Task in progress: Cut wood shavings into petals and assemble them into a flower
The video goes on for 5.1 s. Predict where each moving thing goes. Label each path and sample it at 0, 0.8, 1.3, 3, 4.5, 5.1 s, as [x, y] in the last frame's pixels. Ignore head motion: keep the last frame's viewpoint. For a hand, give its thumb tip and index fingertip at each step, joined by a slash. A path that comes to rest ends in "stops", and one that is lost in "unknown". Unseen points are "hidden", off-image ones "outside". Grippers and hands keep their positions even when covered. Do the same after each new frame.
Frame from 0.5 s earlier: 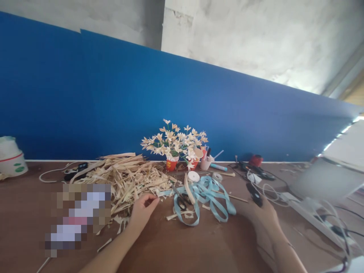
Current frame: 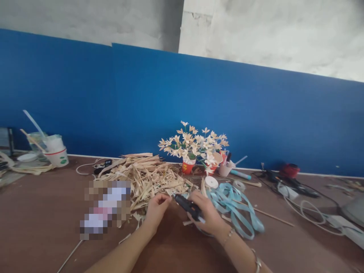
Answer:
black hot glue gun: [188, 206] [186, 210] [186, 210] hidden [273, 222] [273, 222]
small wood-shaving flower: [172, 197] [172, 200] [172, 200] [174, 200] [177, 202] [177, 204]
left hand: [173, 198]/[171, 203] [172, 199]/[172, 204] [173, 199]/[171, 204] [173, 199]/[172, 204] [173, 203]/[174, 207] [174, 206]/[175, 209]

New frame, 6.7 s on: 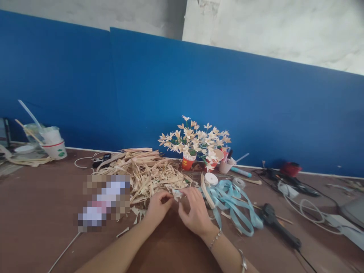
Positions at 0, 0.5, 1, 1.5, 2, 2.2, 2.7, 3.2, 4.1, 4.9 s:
small wood-shaving flower: [176, 196] [176, 199] [177, 200] [177, 199] [177, 199] stops
left hand: [173, 200]/[174, 202] [177, 203]/[176, 202] [178, 206]/[174, 206] [175, 202]/[172, 206] [174, 203]/[173, 208] [174, 202]/[173, 208] [175, 202]/[174, 209] [174, 201]/[176, 206] [177, 204]/[178, 209] [177, 204]/[173, 211]
right hand: [182, 202]/[179, 194] [183, 202]/[177, 203] [185, 202]/[178, 204] [183, 205]/[178, 202] [183, 205]/[178, 205] [183, 207]/[178, 203] [183, 200]/[184, 207] [180, 204]/[180, 207] [181, 196]/[183, 206] [180, 201]/[183, 206]

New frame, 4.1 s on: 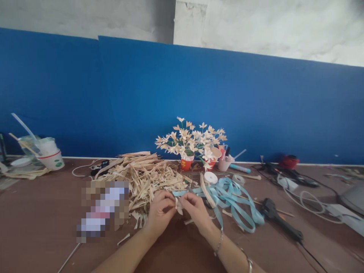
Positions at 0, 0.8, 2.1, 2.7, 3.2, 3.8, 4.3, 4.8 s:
small wood-shaving flower: [179, 205] [177, 204] [175, 202] [174, 203] [177, 205] [178, 201] [178, 203] [211, 177]
left hand: [177, 206]/[178, 212] [177, 206]/[173, 213] [176, 205]/[173, 211] [176, 205]/[176, 211] [177, 205]/[178, 208] [174, 202]/[176, 204] [174, 204]/[177, 206] [173, 199]/[174, 202]
right hand: [180, 198]/[183, 207] [180, 202]/[183, 208] [181, 206]/[179, 208] [179, 208]/[177, 208] [182, 205]/[179, 205] [186, 197]/[183, 199] [184, 202]/[181, 202] [215, 177]/[214, 178]

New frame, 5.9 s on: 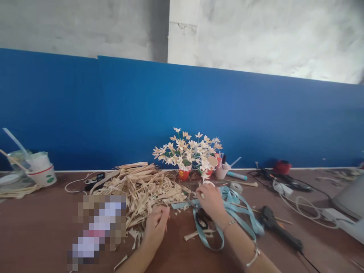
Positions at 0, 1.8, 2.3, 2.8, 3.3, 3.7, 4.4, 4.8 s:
short wood shaving strip: hidden [162, 203] [170, 214] [169, 212] hidden hidden hidden hidden
long narrow wood shaving strip: [205, 202] [205, 202] [205, 202] [205, 202] [201, 196] [177, 211] [165, 212] [161, 209]
right hand: [199, 191]/[197, 194] [167, 206]/[162, 207] [168, 207]/[169, 215] [172, 204]/[174, 212] [207, 202]/[205, 201] [184, 215]/[183, 218] [172, 222]/[167, 218] [209, 190]/[207, 191]

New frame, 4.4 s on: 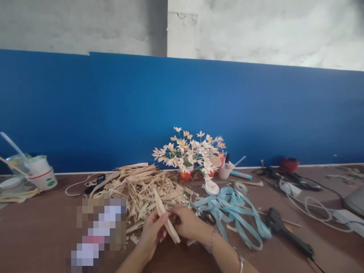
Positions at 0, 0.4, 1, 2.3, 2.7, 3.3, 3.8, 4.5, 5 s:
long narrow wood shaving strip: [166, 217] [162, 214] [162, 214] [164, 221] [157, 213] hidden hidden hidden hidden
wide pale wood shaving: hidden hidden hidden [167, 212] [174, 198] [163, 208] [171, 206] [160, 207] [162, 210]
left hand: [169, 211]/[169, 215] [164, 209]/[166, 212] [164, 209]/[165, 212] [168, 210]/[168, 215] [163, 206]/[162, 202] [169, 210]/[167, 218] [168, 209]/[163, 211] [162, 206]/[163, 201] [170, 212]/[168, 212]
right hand: [174, 226]/[169, 222] [212, 192]/[210, 192] [220, 184]/[219, 182] [168, 223]/[174, 223] [177, 204]/[181, 207] [173, 213]/[174, 215] [178, 203]/[179, 206] [174, 201]/[175, 211] [173, 205]/[177, 204]

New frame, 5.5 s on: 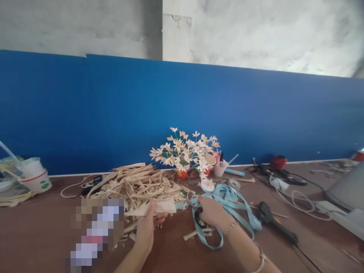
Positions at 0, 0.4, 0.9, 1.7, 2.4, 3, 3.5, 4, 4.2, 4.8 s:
black-handled scissors: [198, 213] [198, 204] [192, 210] [179, 225] [181, 220] [184, 208] [190, 204] [181, 218] stops
wide pale wood shaving: [157, 208] [156, 206] [154, 204] [156, 207] [159, 208] [166, 213] [168, 208] [156, 198] stops
left hand: [157, 202]/[155, 202] [154, 202]/[154, 202] [150, 203]/[153, 200] [156, 204]/[158, 204] [159, 204]/[161, 205] [172, 213]/[169, 214] [173, 202]/[170, 204] [160, 191]/[159, 202] stops

